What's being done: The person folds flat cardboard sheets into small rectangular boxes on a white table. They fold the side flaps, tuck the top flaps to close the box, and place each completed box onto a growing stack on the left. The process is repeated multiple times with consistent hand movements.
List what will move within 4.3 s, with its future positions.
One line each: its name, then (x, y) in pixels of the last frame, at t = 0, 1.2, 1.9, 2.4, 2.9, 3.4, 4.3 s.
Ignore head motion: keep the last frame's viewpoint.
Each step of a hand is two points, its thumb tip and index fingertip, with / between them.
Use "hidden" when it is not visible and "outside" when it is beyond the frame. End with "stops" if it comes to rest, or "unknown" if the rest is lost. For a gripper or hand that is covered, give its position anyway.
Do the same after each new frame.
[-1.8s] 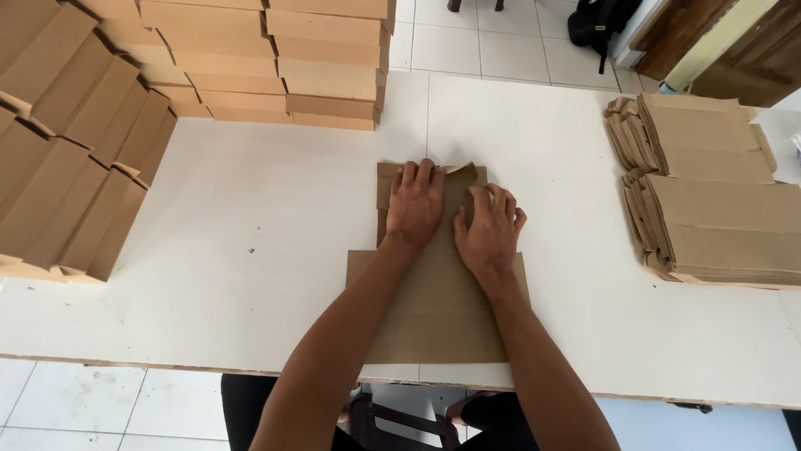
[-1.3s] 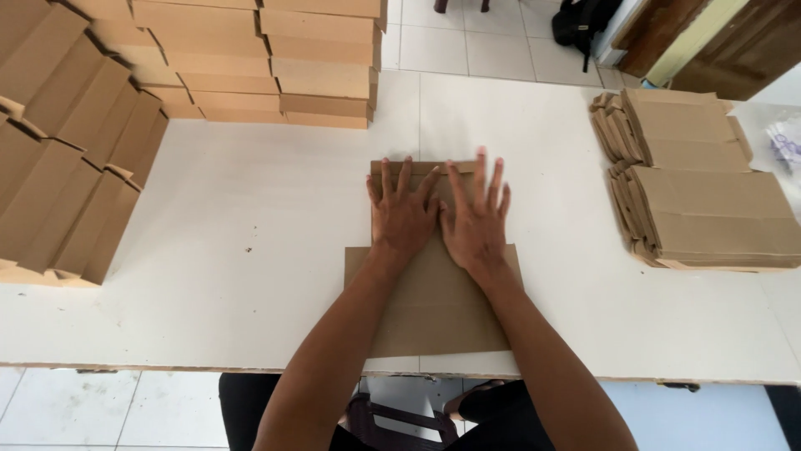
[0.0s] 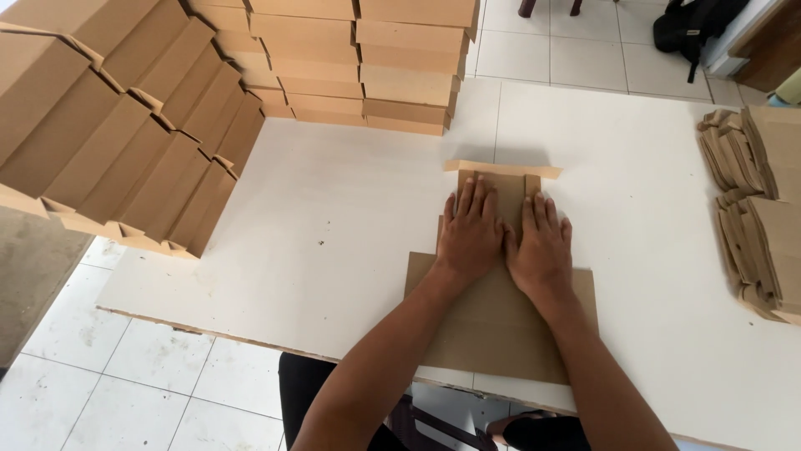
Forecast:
brown cardboard box blank: (501, 269) (491, 283) (490, 289) (505, 295) (503, 290) (500, 291) (508, 301)
left hand: (498, 224)/(494, 193) (480, 283)/(483, 248) (405, 322)/(415, 294) (477, 351)/(492, 326) (493, 385)/(496, 343) (501, 405)/(498, 349) (457, 376)/(442, 324)
right hand: (507, 228)/(526, 203) (511, 270)/(525, 252) (551, 336)/(579, 332) (540, 345)/(607, 324) (535, 337)/(606, 320) (496, 368)/(514, 320) (510, 405)/(525, 351)

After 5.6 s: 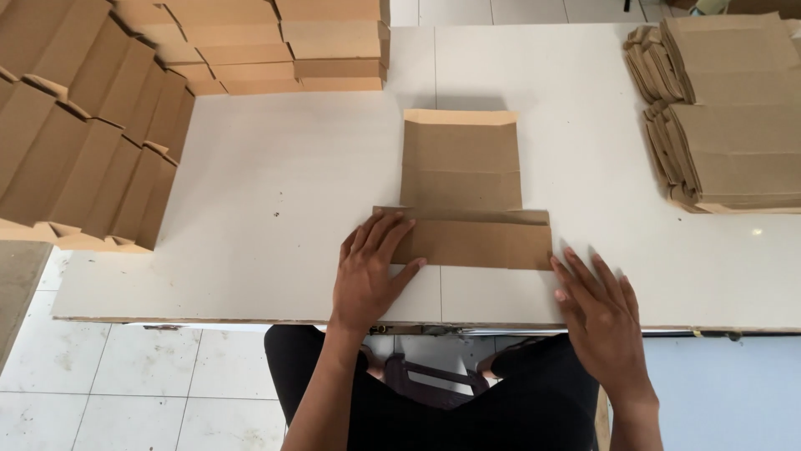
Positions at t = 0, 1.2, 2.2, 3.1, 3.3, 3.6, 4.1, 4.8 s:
brown cardboard box blank: (462, 207) (473, 221) (468, 221) (470, 191) (471, 191) (471, 192) (465, 177) (470, 159)
left hand: (422, 258)/(410, 221) (417, 283)/(377, 230) (411, 257)/(404, 222) (431, 220)/(420, 190) (432, 222)/(426, 186) (432, 214)/(421, 173) (436, 170)/(410, 145) (400, 141)/(432, 109)
right hand: (555, 295)/(550, 258) (534, 279)/(543, 273) (541, 253)/(529, 244) (505, 218)/(530, 187) (503, 214)/(512, 192) (507, 215)/(516, 189) (504, 176)/(517, 137) (544, 130)/(513, 118)

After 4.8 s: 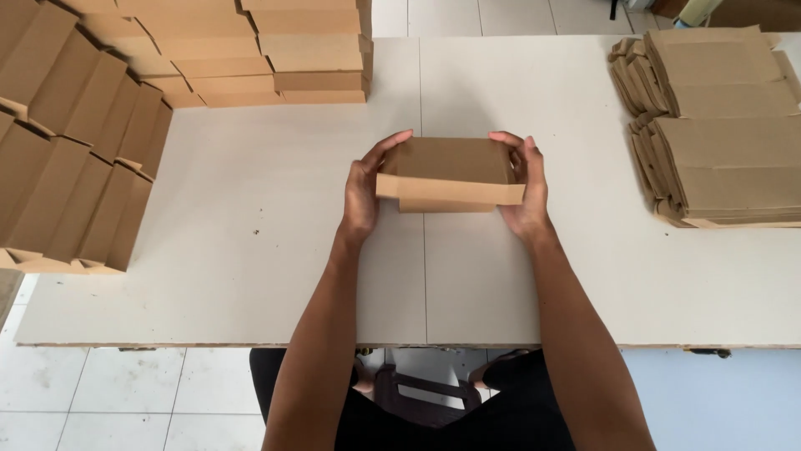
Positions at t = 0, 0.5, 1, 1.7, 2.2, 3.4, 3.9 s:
brown cardboard box blank: (451, 173) (449, 172) (446, 164) (440, 157) (439, 156) (423, 145) (424, 146)
left hand: (377, 155)/(410, 122) (412, 196)/(398, 134) (393, 170)/(367, 126) (381, 152)/(363, 125) (381, 156)/(368, 128) (448, 203)/(411, 136) (444, 202)/(410, 140)
right hand: (526, 143)/(495, 130) (496, 168)/(489, 136) (489, 165)/(488, 134) (485, 163)/(489, 133) (482, 160)/(486, 134) (455, 188)/(459, 142) (452, 190)/(459, 143)

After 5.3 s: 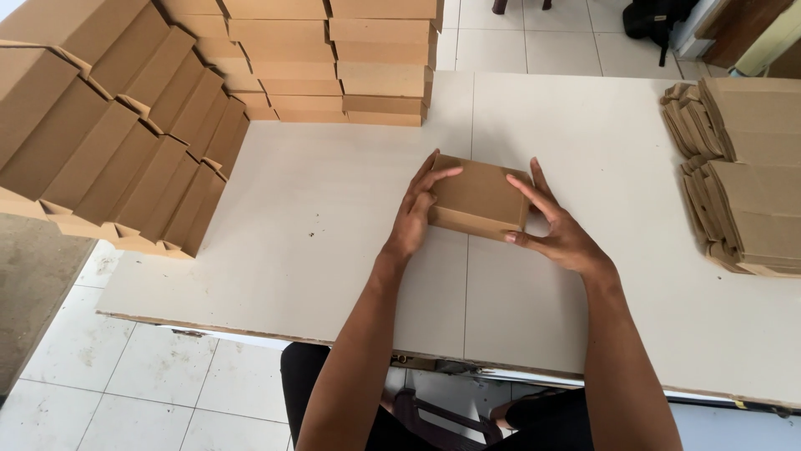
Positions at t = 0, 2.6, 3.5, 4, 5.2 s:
brown cardboard box blank: (763, 213) (763, 213) (763, 213) outside (504, 223)
left hand: (433, 198)/(462, 164) (394, 164)/(423, 174) (403, 165)/(426, 175) (394, 163)/(422, 173) (404, 174)/(419, 175)

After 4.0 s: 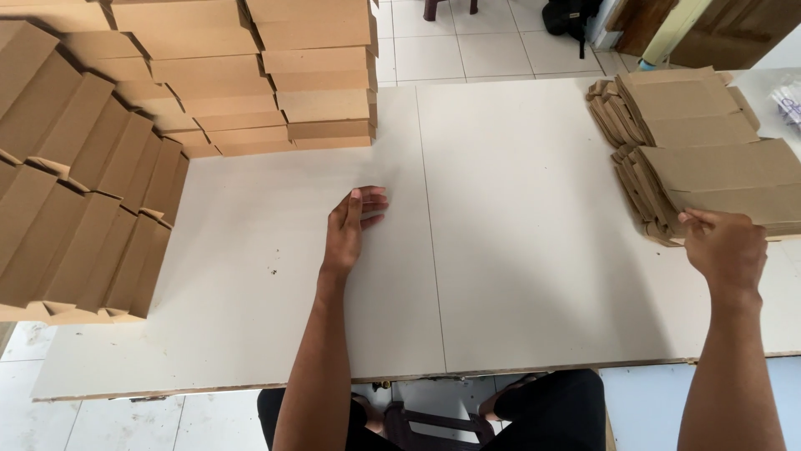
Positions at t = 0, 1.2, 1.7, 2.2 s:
brown cardboard box blank: (728, 185) (485, 242) (462, 286) (481, 313)
left hand: (354, 188)/(383, 194) (365, 197)/(381, 196) (377, 211)/(388, 203) (428, 271)/(443, 251)
right hand: (691, 221)/(685, 216) (492, 296)/(485, 270) (454, 370)/(456, 310) (505, 369)/(498, 347)

